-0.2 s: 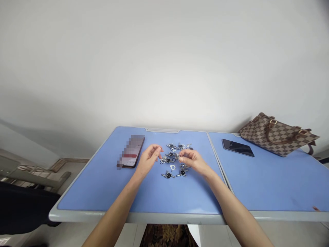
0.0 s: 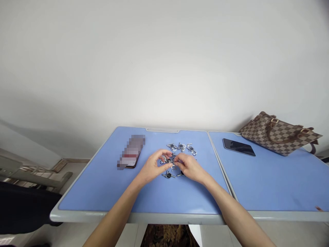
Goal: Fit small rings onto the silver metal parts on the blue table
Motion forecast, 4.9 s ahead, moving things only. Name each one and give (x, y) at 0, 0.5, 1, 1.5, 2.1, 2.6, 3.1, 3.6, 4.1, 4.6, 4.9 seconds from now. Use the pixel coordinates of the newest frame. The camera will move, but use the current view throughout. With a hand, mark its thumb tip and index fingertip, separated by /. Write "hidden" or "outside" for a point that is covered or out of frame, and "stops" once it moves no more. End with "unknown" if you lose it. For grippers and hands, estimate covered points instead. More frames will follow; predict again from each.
left hand: (171, 163)/(171, 155) (170, 163)/(172, 164) (169, 159)/(169, 159) (170, 160)/(167, 159) (167, 155)/(165, 158) (168, 155)/(165, 159) (169, 156)/(166, 160) (171, 158)/(167, 163) (169, 158)/(168, 162) (170, 162)/(169, 164) (170, 162)/(169, 163)

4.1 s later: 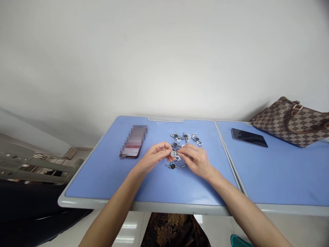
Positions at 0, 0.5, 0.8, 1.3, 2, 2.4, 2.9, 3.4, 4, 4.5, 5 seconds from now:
left hand: (172, 150)/(171, 153) (173, 154)/(172, 155) (173, 153)/(172, 155) (174, 155)/(173, 154) (174, 154)/(173, 150) (175, 155)/(174, 150) (174, 159)/(174, 158) (172, 158)/(174, 161) (168, 146)/(163, 153) (160, 141)/(160, 133) (170, 148)/(173, 142)
right hand: (181, 154)/(177, 154) (181, 155)/(176, 156) (180, 156)/(176, 157) (181, 156)/(175, 156) (180, 155)/(175, 154) (180, 155)/(174, 154) (185, 148)/(179, 148) (190, 142)/(185, 141) (194, 136)/(192, 139) (201, 129)/(197, 133) (199, 129)/(198, 135)

